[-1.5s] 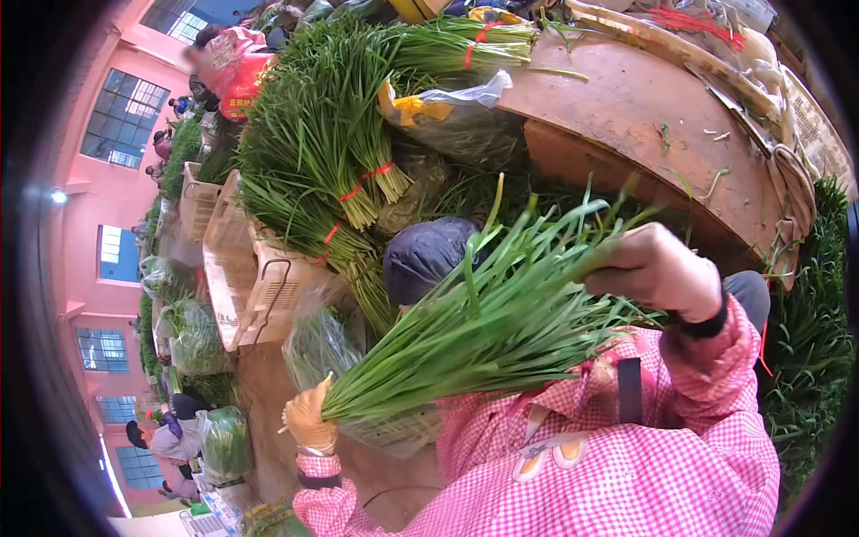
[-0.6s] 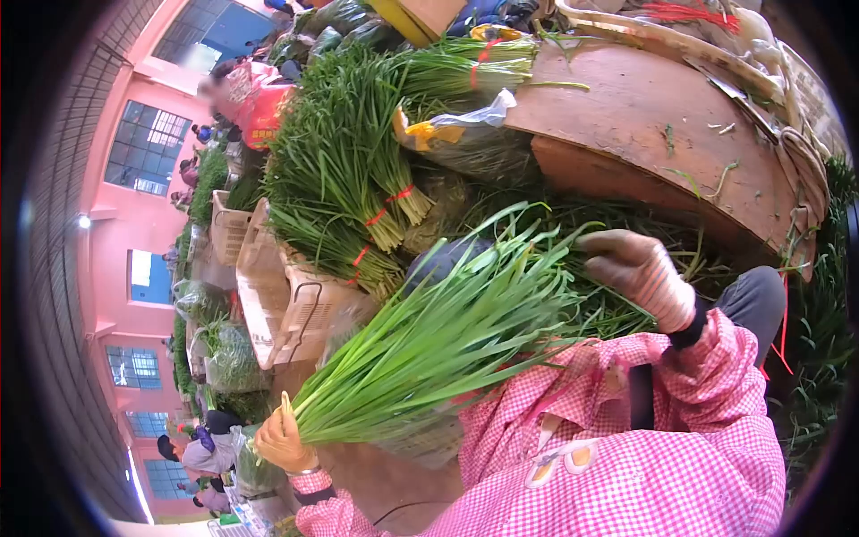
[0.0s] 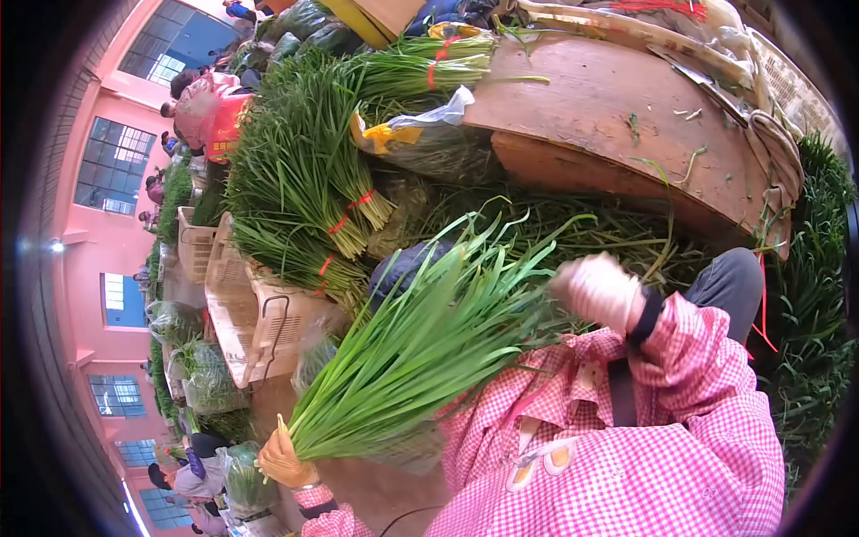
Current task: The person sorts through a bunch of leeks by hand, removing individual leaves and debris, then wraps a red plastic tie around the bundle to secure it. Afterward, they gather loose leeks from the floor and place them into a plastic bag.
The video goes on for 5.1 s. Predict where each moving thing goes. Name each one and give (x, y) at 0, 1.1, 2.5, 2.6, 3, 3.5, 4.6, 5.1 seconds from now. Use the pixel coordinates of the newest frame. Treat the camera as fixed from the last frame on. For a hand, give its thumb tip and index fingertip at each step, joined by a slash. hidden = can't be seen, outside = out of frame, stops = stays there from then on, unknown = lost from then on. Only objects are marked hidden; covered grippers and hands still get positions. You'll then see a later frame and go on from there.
bunch of green leeks: (413, 352) (416, 346) (414, 346) (415, 345) (421, 341) (414, 336) (420, 337) (431, 334)
left hand: (299, 431)/(277, 423) (306, 422)/(284, 411) (314, 421)/(288, 411) (313, 420)/(288, 410) (312, 419)/(292, 407) (312, 417)/(292, 405) (321, 413)/(299, 401) (328, 413)/(305, 402)
right hand: (567, 303)/(558, 301) (516, 229)/(496, 208) (487, 264)/(454, 243) (482, 272)/(447, 253) (507, 216)/(499, 225) (481, 266)/(470, 257) (478, 222)/(452, 204) (532, 167)/(525, 161)

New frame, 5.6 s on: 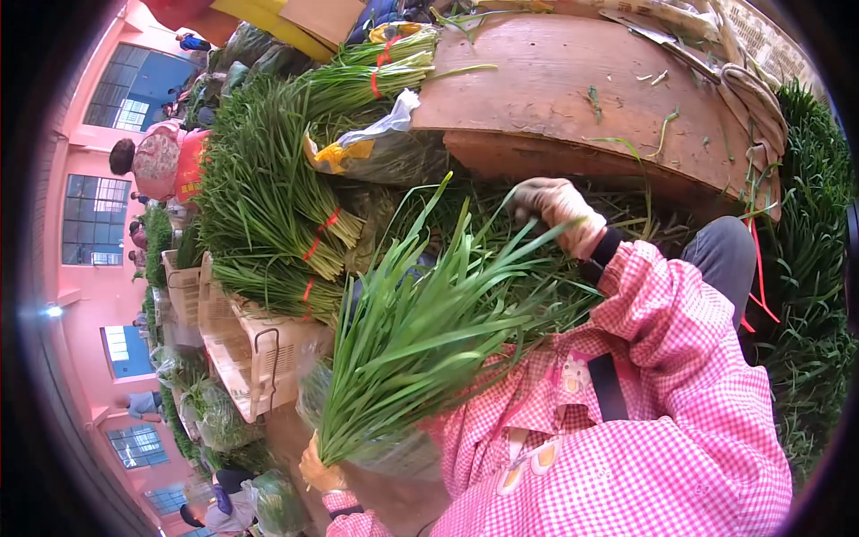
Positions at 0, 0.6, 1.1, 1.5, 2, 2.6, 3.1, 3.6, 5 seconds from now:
bunch of green leeks: (409, 342) (391, 323) (396, 323) (393, 329) (345, 327) (338, 309) (287, 275) (397, 168) (552, 141)
single leek stalk: hidden hidden hidden hidden (539, 95) (544, 136) (497, 177) (567, 207) (600, 166)
left hand: (332, 442)/(316, 433) (367, 469)/(358, 452) (348, 458)/(334, 443) (355, 463)/(341, 449) (371, 481)/(369, 464) (407, 434)/(409, 411) (351, 437)/(352, 393) (452, 304)/(459, 249) (562, 236)/(586, 222)
right hand: (515, 200)/(510, 202) (548, 142)/(538, 139) (453, 214)/(433, 203) (525, 38)/(494, 25) (666, 51)/(666, 52) (500, 145)/(499, 152) (491, 179)/(489, 180) (564, 215)/(560, 216) (601, 157)/(600, 144)

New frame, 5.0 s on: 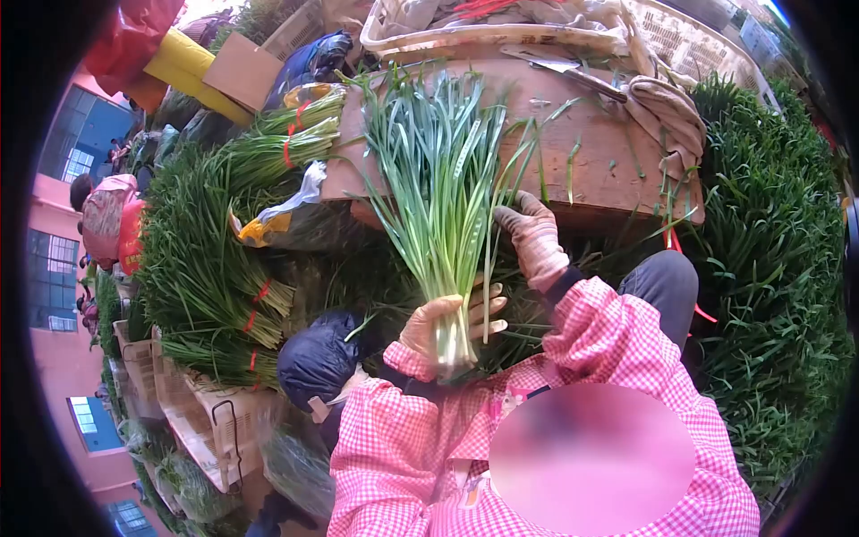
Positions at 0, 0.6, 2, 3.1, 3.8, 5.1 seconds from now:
left hand: (458, 300)/(485, 279) (450, 274)/(492, 277) (470, 315)/(483, 285) (455, 296)/(486, 292) (465, 294)/(481, 289) (465, 298)/(477, 284)
right hand: (494, 213)/(493, 198) (466, 351)/(461, 313) (551, 175)/(525, 151) (472, 263)/(464, 256) (552, 386)/(544, 367) (468, 229)/(466, 206)

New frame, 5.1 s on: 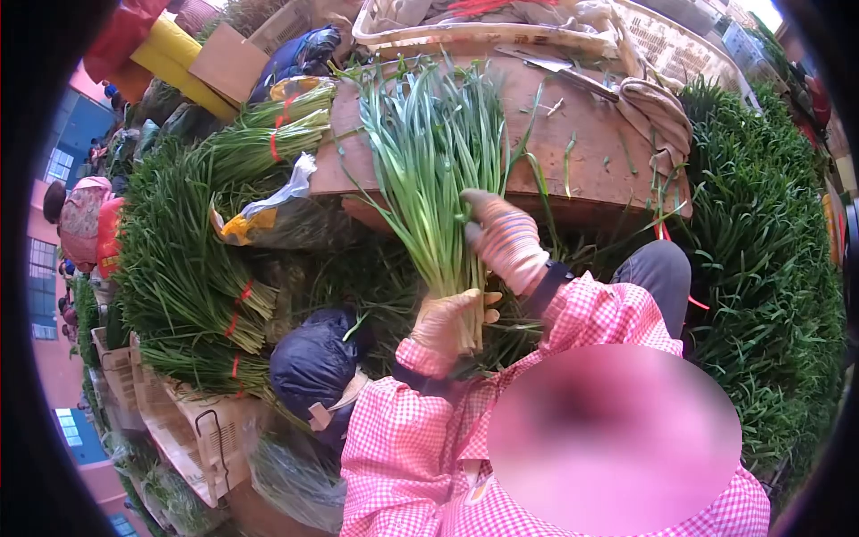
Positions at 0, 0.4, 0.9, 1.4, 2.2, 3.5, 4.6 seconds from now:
left hand: (471, 290)/(481, 276) (466, 289)/(479, 276) (463, 289)/(479, 280) (455, 288)/(478, 274) (422, 291)/(465, 255) (462, 292)/(469, 270) (456, 289)/(470, 280)
right hand: (473, 221)/(470, 197) (482, 236)/(483, 210) (490, 381)/(466, 367) (587, 289)/(589, 281) (466, 257)/(466, 230) (489, 158)/(492, 150) (434, 210)/(448, 211)

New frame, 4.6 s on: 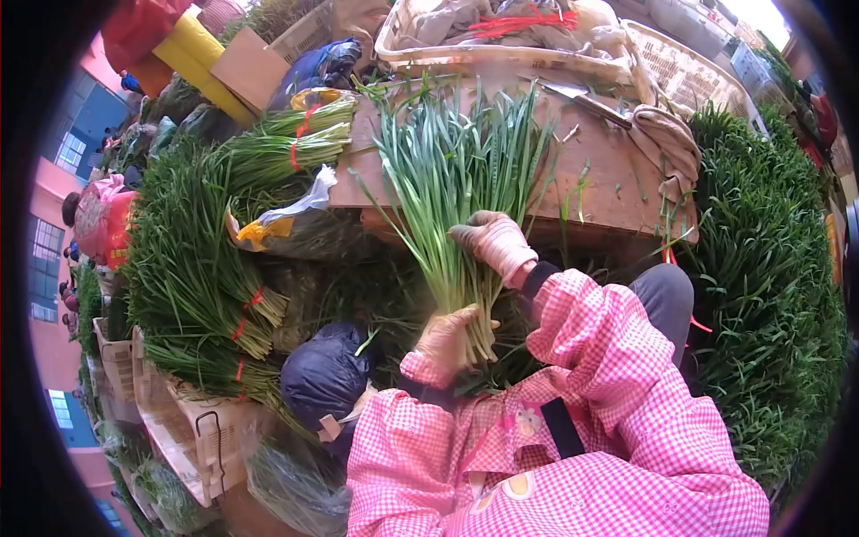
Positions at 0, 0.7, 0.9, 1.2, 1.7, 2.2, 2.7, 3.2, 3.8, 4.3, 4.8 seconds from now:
bunch of green leeks: (456, 208) (458, 220) (456, 218) (457, 216) (452, 219) (452, 219) (449, 221) (453, 219) (441, 224) (449, 228) (449, 227)
left hand: (471, 307)/(484, 299) (458, 296)/(478, 293) (455, 295)/(482, 294) (438, 291)/(472, 289) (428, 297)/(458, 277) (432, 297)/(461, 276) (433, 291)/(470, 284) (441, 297)/(472, 293) (456, 306)/(467, 291) (456, 305)/(459, 286) (454, 313)/(461, 289)
right hand: (454, 230)/(466, 231) (542, 440)/(528, 430) (585, 313)/(585, 301) (462, 291)/(449, 264) (458, 278)/(462, 268) (436, 241)/(442, 233) (449, 193)/(450, 190) (436, 243)/(442, 238) (433, 183)/(441, 180) (419, 260)/(423, 250) (424, 276)/(431, 269)

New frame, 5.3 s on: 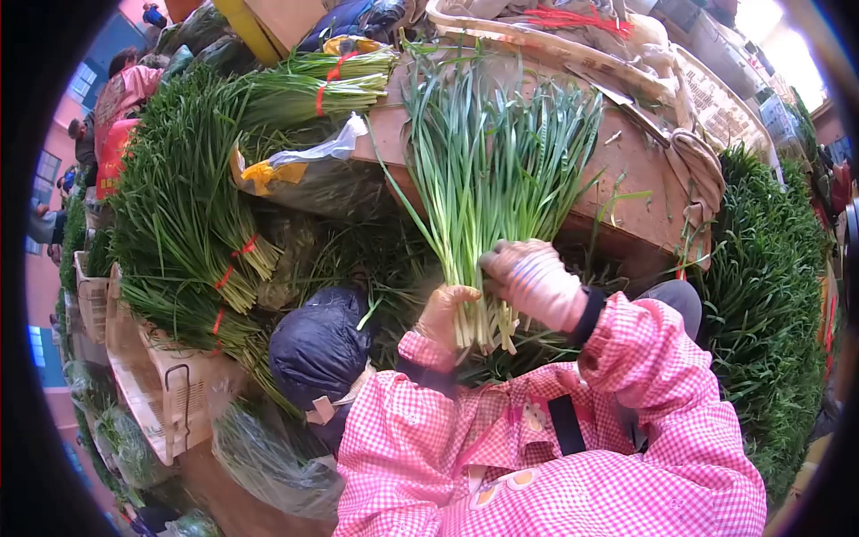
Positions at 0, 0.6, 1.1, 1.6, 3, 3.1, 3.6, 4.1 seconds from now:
bunch of green leeks: (490, 204) (492, 192) (489, 198) (487, 194) (478, 182) (480, 184) (486, 175) (493, 173)
left hand: (472, 294)/(493, 279) (479, 284)/(493, 275) (443, 258)/(483, 256) (481, 282)/(486, 271) (474, 281)/(482, 266) (475, 282)/(483, 265) (483, 285)/(492, 276) (482, 280)/(495, 273)
right hand: (493, 280)/(493, 264) (484, 183)/(490, 178) (464, 183)/(467, 175) (469, 184)/(469, 191) (462, 168)/(455, 161) (469, 150)/(467, 145) (492, 181)/(484, 158) (547, 247)/(542, 244)

